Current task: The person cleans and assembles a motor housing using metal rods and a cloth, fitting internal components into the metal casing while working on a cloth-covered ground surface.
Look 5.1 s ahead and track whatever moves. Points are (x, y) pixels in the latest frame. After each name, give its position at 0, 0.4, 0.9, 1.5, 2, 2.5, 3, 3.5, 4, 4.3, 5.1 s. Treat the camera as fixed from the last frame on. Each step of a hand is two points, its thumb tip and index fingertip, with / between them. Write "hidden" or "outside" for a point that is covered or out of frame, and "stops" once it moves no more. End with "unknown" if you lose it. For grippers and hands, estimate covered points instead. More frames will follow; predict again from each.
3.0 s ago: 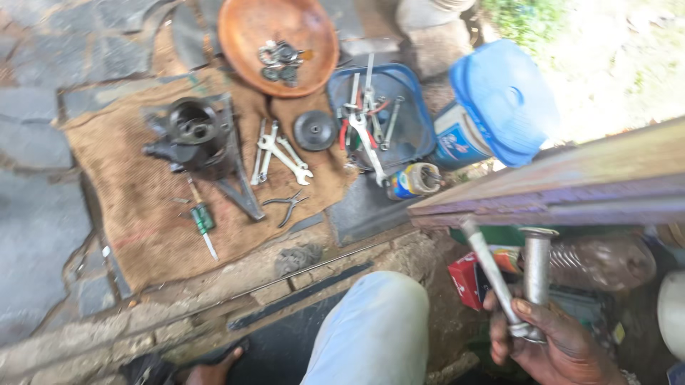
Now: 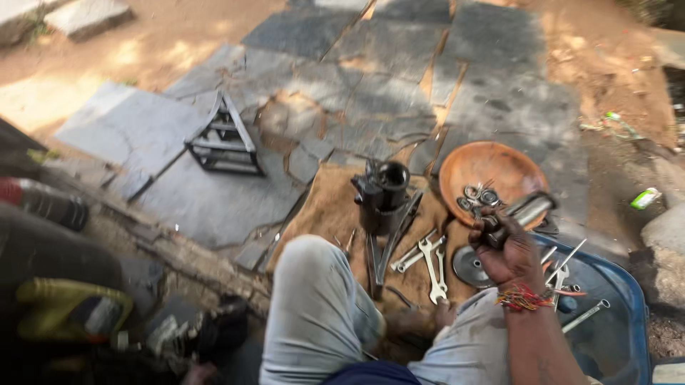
thick steel punch with mushroomed head: (524, 216) (549, 212) (538, 214) (454, 230) (432, 204) (382, 142) (375, 148) (358, 147) (366, 147) (359, 151) (363, 146)
long hex-head bolt: (512, 210) (532, 206) (527, 208) (448, 225) (439, 198) (399, 135) (392, 145) (367, 148) (375, 145) (366, 148) (371, 144)
black rag: hidden (235, 201) (480, 227) hidden hidden (414, 314) stops
bunch of steel wrenches: (426, 259) (426, 259) (426, 259) (426, 259) (426, 259) (426, 259) (430, 248) (426, 260) (541, 264) (584, 305) (583, 290)
large open-ended wrench: (524, 274) (524, 274) (524, 274) (524, 274) (524, 274) (524, 274) (524, 274) (524, 274) (524, 274) (524, 274) (545, 326)
left hand: (209, 366)/(204, 361) (275, 194)/(275, 183) (467, 209)/(473, 200) (446, 256)/(441, 247) (448, 205)/(446, 216) (389, 142)/(390, 133) (387, 149)/(383, 146) (372, 153)/(370, 149) (380, 154)/(377, 152) (370, 160)/(370, 159) (376, 155)/(373, 149)
right hand: (502, 215)/(491, 213) (516, 217)/(516, 208) (508, 220)/(509, 216) (448, 244)/(452, 246) (458, 232)/(448, 224) (500, 223)/(495, 224) (423, 259)/(440, 264) (410, 265)/(418, 266) (525, 273)/(533, 271) (573, 322)/(601, 321) (556, 316)/(568, 328)

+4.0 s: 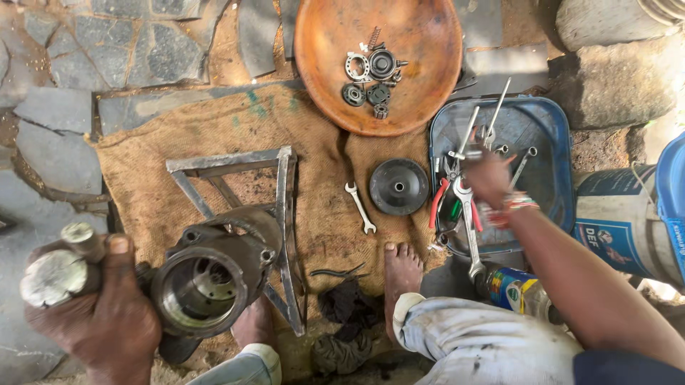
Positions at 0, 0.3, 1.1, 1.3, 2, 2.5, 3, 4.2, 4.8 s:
thick steel punch with mushroomed head: (55, 278) (56, 284) (43, 290) (41, 295) (31, 314) (51, 312) (55, 285) (92, 353) (291, 348)
long hex-head bolt: (81, 237) (69, 248) (64, 249) (64, 253) (60, 281) (89, 278) (95, 241) (126, 305) (302, 254)
bunch of steel wrenches: (479, 163) (530, 180) (536, 187) (502, 191) stops
small open-ended wrench: (361, 209) (361, 209) (361, 209) (361, 209) (361, 191) (355, 203) (482, 216) hidden hidden
large open-ended wrench: (470, 228) (470, 228) (495, 239) (504, 217) (518, 207) stops
left hand: (117, 241)/(105, 248) (113, 258)/(110, 258) (109, 253)/(86, 256) (107, 253)/(88, 257) (105, 262)/(86, 263) (112, 266)/(91, 261) (103, 255)/(88, 260) (145, 355)/(161, 339) (315, 368)/(314, 334)
right hand: (458, 162)/(466, 152) (515, 184)/(543, 171) (500, 200)/(513, 204) (505, 194)/(531, 187) (369, 234)/(370, 209) (365, 225)/(376, 203) (470, 184)/(481, 182) (221, 332)/(188, 284) (313, 228)/(283, 213)

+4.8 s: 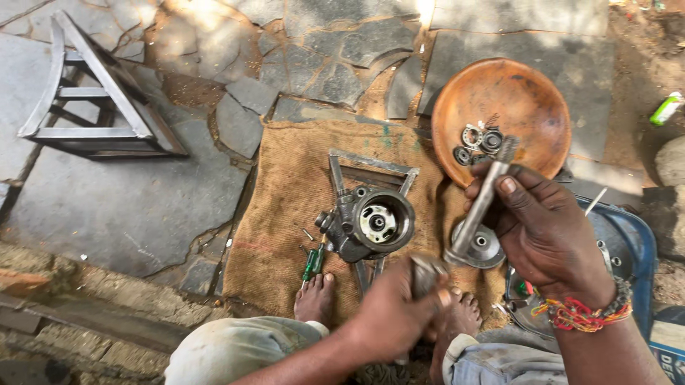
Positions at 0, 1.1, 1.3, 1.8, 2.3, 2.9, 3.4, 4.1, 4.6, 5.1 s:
thick steel punch with mushroomed head: (424, 280) (401, 194) (400, 198) (399, 203) (400, 204) (397, 206) (397, 202) (389, 184) (403, 200) (406, 200)
long hex-head bolt: (482, 201) (506, 194) (504, 197) (501, 200) (529, 178) (618, 156) (593, 147) (557, 134) (514, 150) (484, 167)
left hand: (444, 296)/(441, 279) (409, 216)/(409, 185) (406, 221)/(407, 193) (404, 227)/(403, 204) (397, 230)/(403, 189) (397, 231)/(403, 189) (398, 226)/(399, 199) (404, 210)/(404, 186) (404, 221)/(407, 200) (404, 221)/(409, 190)
right hand: (504, 183)/(480, 173) (517, 187)/(516, 175) (514, 191)/(512, 176) (511, 191)/(508, 171) (582, 176)/(568, 186) (627, 182)/(603, 174) (632, 170)/(611, 173) (577, 173)/(559, 177) (532, 184)/(518, 190) (512, 219)/(510, 212)

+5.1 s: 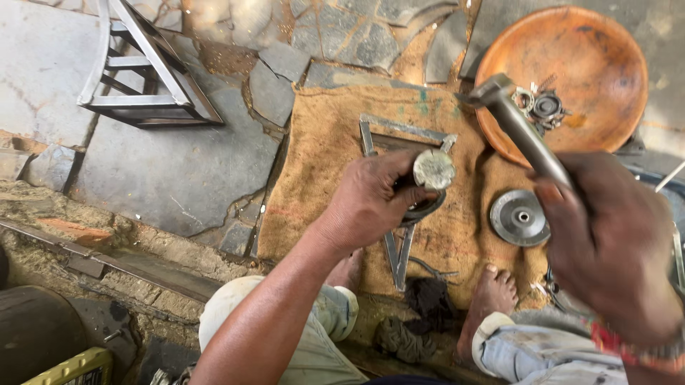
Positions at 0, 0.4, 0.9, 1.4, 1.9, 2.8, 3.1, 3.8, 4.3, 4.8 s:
thick steel punch with mushroomed head: (433, 170) (434, 180) (437, 178) (438, 176) (434, 176) (432, 179) (427, 178) (427, 185) (434, 178) (431, 177)
long hex-head bolt: (524, 134) (441, 158) (481, 155) (649, 79) (661, 105) (683, 150) (533, 137) (439, 173) (545, 144) (508, 158)
left hand: (430, 193)/(438, 159) (433, 200)/(439, 175) (433, 198)/(440, 168) (433, 201)/(439, 175) (432, 197)/(440, 169) (427, 201)/(435, 177) (425, 201)/(433, 179) (426, 201)/(436, 178) (429, 199)/(437, 176) (424, 200)/(430, 182)
right hand: (554, 192)/(553, 185) (473, 208)/(493, 205) (481, 203)/(498, 204) (469, 206)/(488, 199) (578, 223)/(575, 224) (492, 224)/(498, 202) (540, 210)/(546, 208) (484, 211)/(491, 206) (549, 199)/(537, 209) (486, 203)/(498, 205)

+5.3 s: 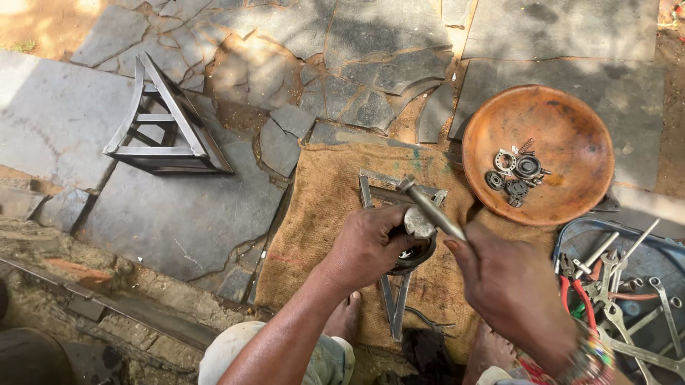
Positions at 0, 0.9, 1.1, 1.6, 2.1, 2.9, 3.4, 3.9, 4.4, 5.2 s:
thick steel punch with mushroomed head: (418, 222) (418, 224) (418, 224) (413, 214) (407, 215) (418, 228) (413, 217) (396, 223) (478, 322) (472, 309)
long hex-head bolt: (433, 211) (433, 210) (430, 213) (460, 196) (487, 187) (435, 221) (460, 204) (513, 209) (464, 291) (461, 281)
dark metal motor housing: (409, 253) (409, 253) (409, 253) (409, 253) (409, 253) (409, 253) (409, 253) (409, 253) (409, 253) (416, 216)
left hand: (416, 240)/(423, 222) (416, 242)/(422, 224) (414, 241)/(420, 227) (414, 235)/(421, 217) (415, 236)/(417, 219) (408, 245)/(419, 218) (417, 237)/(421, 223) (412, 240)/(419, 218) (484, 336)/(490, 312) (417, 280)/(391, 183)
right hand: (455, 241)/(474, 250) (452, 242)/(473, 252) (454, 246)/(473, 249) (469, 236)/(486, 250) (499, 225)/(509, 242) (448, 255)/(475, 256) (474, 237)/(495, 252) (525, 232)/(537, 245) (469, 336)/(460, 297) (460, 286)/(467, 276)

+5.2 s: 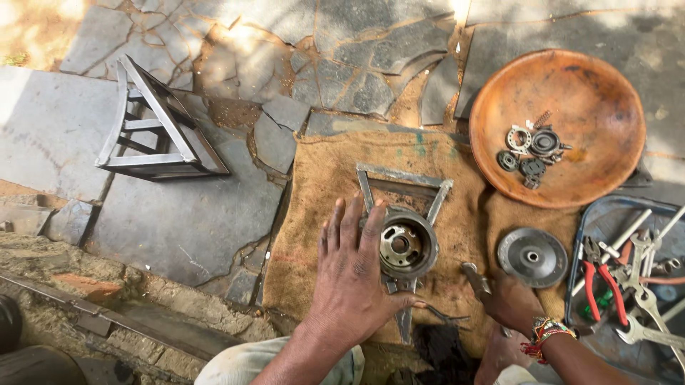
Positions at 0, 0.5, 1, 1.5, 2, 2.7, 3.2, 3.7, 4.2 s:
long hex-head bolt: (478, 281) (486, 292) (496, 306) (510, 325) stops
dark metal motor housing: (399, 246) (398, 247) (398, 255) (380, 241) (394, 253) (404, 253) (400, 255) (399, 253) (398, 249)
left hand: (417, 302)/(380, 197) (407, 301)/(357, 206) (403, 296)/(363, 212) (399, 280)/(349, 206) (354, 228)/(351, 214) (344, 219)/(372, 236) (340, 222)/(381, 251) (345, 225)/(371, 244) (342, 220)/(374, 249)
right hand: (476, 288)/(485, 276) (434, 266)/(434, 234) (434, 266)/(434, 244) (436, 259)/(427, 228) (438, 251)/(431, 231) (432, 230)/(429, 221) (428, 226)/(427, 224) stops

